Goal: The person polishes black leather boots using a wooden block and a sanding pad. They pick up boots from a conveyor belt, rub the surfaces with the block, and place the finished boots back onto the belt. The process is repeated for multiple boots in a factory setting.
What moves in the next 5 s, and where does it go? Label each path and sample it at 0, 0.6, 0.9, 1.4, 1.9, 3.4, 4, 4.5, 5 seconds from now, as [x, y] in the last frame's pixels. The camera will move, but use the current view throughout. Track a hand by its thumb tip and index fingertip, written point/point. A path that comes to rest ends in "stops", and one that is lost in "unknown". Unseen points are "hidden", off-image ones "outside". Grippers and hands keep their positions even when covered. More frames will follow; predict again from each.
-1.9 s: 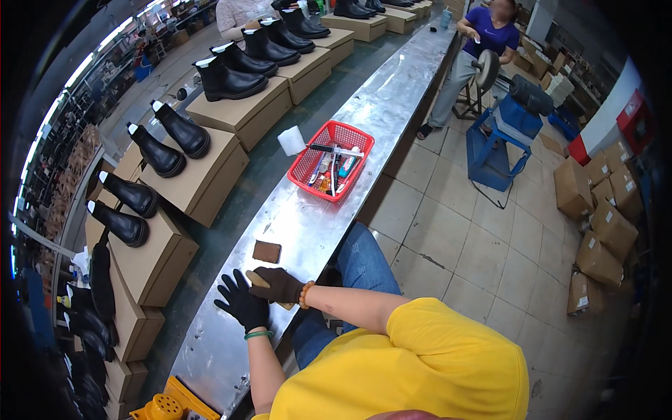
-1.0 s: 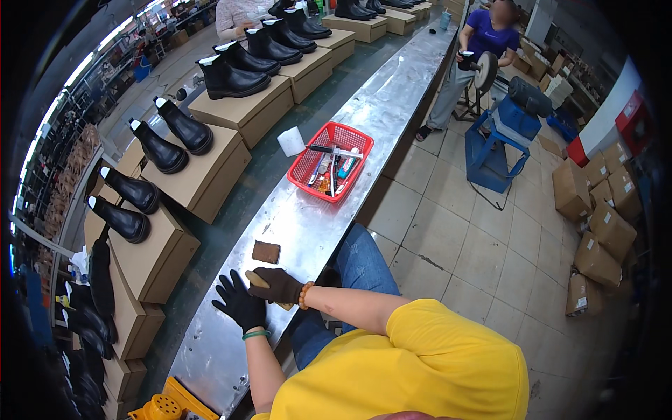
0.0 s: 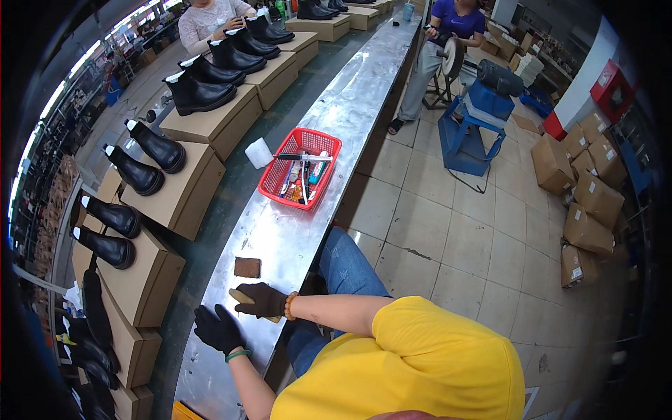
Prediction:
long wooden polishing block: [253, 304] [252, 305] [251, 306] [252, 308] [250, 311] [248, 317] [246, 319] stops
left hand: [216, 308]/[199, 308] [215, 310]/[198, 308] [216, 310]/[197, 307] [216, 311]/[199, 309] [201, 307]/[196, 309] [223, 319]/[202, 316] stops
right hand: [237, 308]/[241, 299] [236, 311]/[238, 300] [236, 312]/[238, 302] [235, 314]/[239, 304] [235, 316]/[235, 303] [232, 322]/[233, 310] [230, 324]/[233, 313] stops

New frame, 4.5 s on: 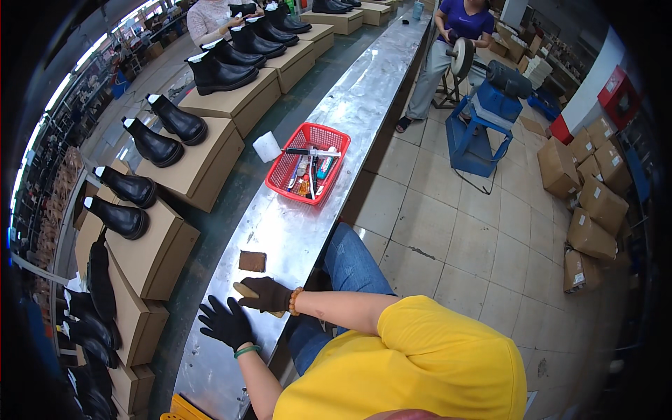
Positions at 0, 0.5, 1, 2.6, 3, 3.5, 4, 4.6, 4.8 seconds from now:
black leather ankle boot: [101, 279] [101, 279] [101, 279] [101, 281] [143, 335] [213, 336] [203, 363] outside outside
long wooden polishing block: [257, 298] [256, 300] [257, 300] [267, 295] [262, 291] [285, 305] [260, 293] [254, 279] [249, 283]
right hand: [240, 302]/[243, 291] [240, 304]/[243, 293] [240, 305]/[240, 293] [254, 295]/[252, 286] [245, 291]/[243, 281] [257, 276]/[246, 288] [246, 295]/[241, 289] stops

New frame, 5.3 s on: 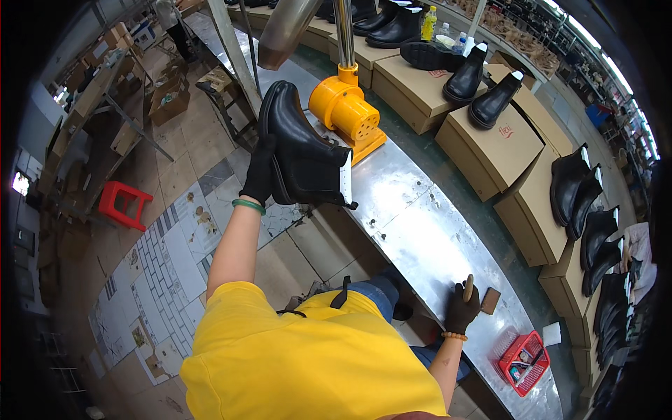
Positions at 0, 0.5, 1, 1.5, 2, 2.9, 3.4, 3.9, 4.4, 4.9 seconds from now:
black leather ankle boot: [301, 150] [292, 151] [272, 159] [271, 158] [383, 225] [432, 264] [435, 272] [456, 270] [430, 263] [433, 256]
long wooden polishing block: [468, 289] [467, 288] [465, 287] [464, 286] [477, 289] [511, 269] [518, 266] [518, 290] [509, 313] [504, 299]
left hand: [269, 136]/[282, 132] [256, 144]/[273, 137] [244, 153]/[268, 140] [244, 150]/[275, 139] [385, 191]/[410, 206] [458, 249]/[466, 246] [457, 260]/[471, 239] [474, 269]/[486, 233] [461, 270]/[462, 259] [467, 263]/[458, 256]
right hand: [459, 286]/[467, 280] [457, 285]/[466, 279] [456, 285]/[464, 278] [456, 284]/[464, 278] [473, 277]/[473, 276] [530, 260]/[518, 257] [538, 258]/[521, 258] [539, 296]/[525, 289] [527, 320]/[523, 310] [527, 301]/[513, 295]

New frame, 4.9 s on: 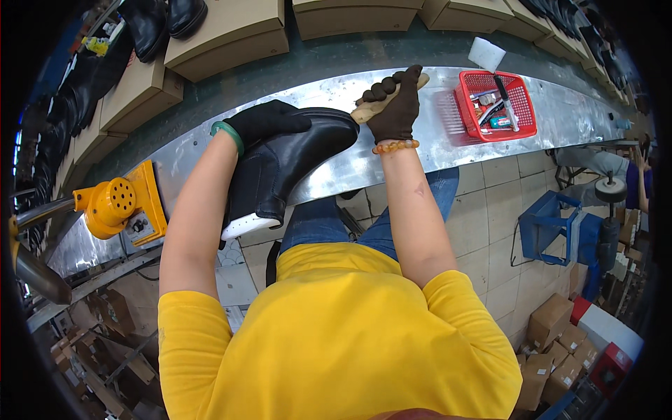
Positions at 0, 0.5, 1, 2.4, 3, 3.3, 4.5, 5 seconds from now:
long wooden polishing block: [390, 98] [387, 92] [390, 95] [419, 77] [412, 103] stops
syringe applicator with black barrel: [506, 102] [506, 102] [506, 102] [506, 102] [501, 88] [500, 83] [382, 121] [388, 138]
white foam piece: [486, 55] [486, 55] [486, 55] [486, 55] [486, 55] [479, 49] [317, 90] [314, 89]
left hand: [308, 125]/[304, 124] [310, 124]/[305, 124] [306, 125]/[302, 125] [296, 118]/[295, 115] [309, 112]/[310, 100] [324, 144]/[312, 102] [314, 142]/[310, 103] [314, 142]/[310, 103]
right hand: [418, 66]/[396, 79] [396, 60]/[384, 79] [401, 67]/[391, 84] [397, 73]/[405, 70] [488, 88]/[489, 80] [500, 86]/[502, 86] [394, 143]/[382, 130] [392, 163]/[392, 154]

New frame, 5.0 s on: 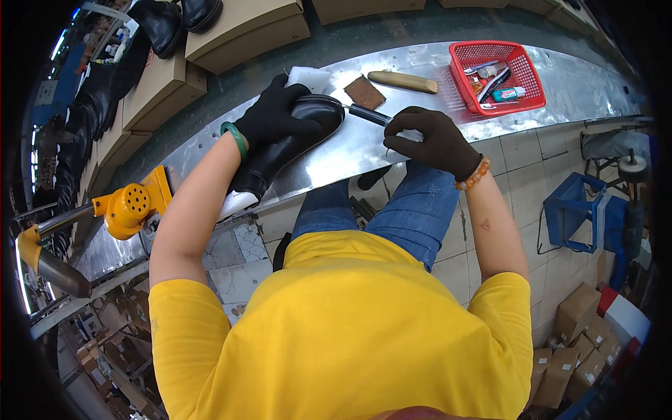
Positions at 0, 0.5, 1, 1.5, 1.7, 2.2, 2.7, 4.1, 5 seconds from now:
black leather ankle boot: [275, 151] [277, 152] [277, 152] [276, 151] [273, 150] [279, 157] [282, 161] [277, 131] [270, 135]
syringe applicator with black barrel: [382, 120] [367, 106] [367, 99] [382, 118] [383, 127] [383, 113] [384, 86] [488, 77] [488, 77]
white foam piece: [308, 80] [310, 81] [309, 81] [308, 81] [307, 81] [306, 84] [334, 53] [472, 31] [472, 31]
left hand: [314, 131]/[308, 94] [312, 131]/[306, 94] [313, 132]/[306, 94] [309, 130]/[304, 94] [312, 133]/[306, 94] [310, 138]/[301, 98] [311, 142]/[301, 102] [267, 125]/[241, 106] [261, 139]/[234, 116]
right hand: [391, 145]/[392, 137] [376, 129]/[380, 120] [373, 117]/[385, 110] [386, 139]/[393, 131] [387, 149]/[390, 142] [393, 137]/[393, 129] [384, 102]/[386, 96] [237, 107]/[259, 51] [246, 68]/[250, 68]

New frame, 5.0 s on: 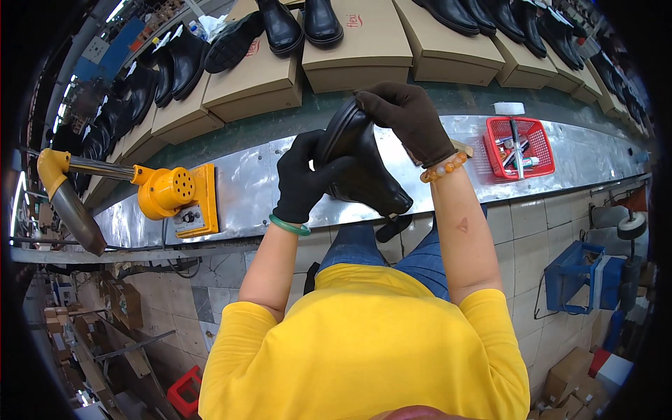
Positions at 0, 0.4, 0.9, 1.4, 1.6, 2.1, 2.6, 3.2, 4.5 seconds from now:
black leather ankle boot: [359, 160] [300, 169] [275, 185] [274, 179] [275, 172] [354, 150] [362, 149] [424, 71] [382, 13]
left hand: [347, 162]/[326, 136] [284, 166]/[276, 137] [253, 167]/[269, 151] [247, 159]/[263, 142] [246, 155]/[265, 140] [350, 121]/[333, 123] [335, 115]/[356, 127] [355, 205]/[384, 205] [297, 195]/[295, 175]
right hand: [364, 99]/[358, 100] [329, 105]/[315, 107] [344, 191]/[349, 152] [344, 191]/[348, 156] [346, 176]/[349, 151] [405, 148]/[366, 141] [386, 121]/[411, 108] [496, 102]/[474, 95] [395, 189]/[392, 200]

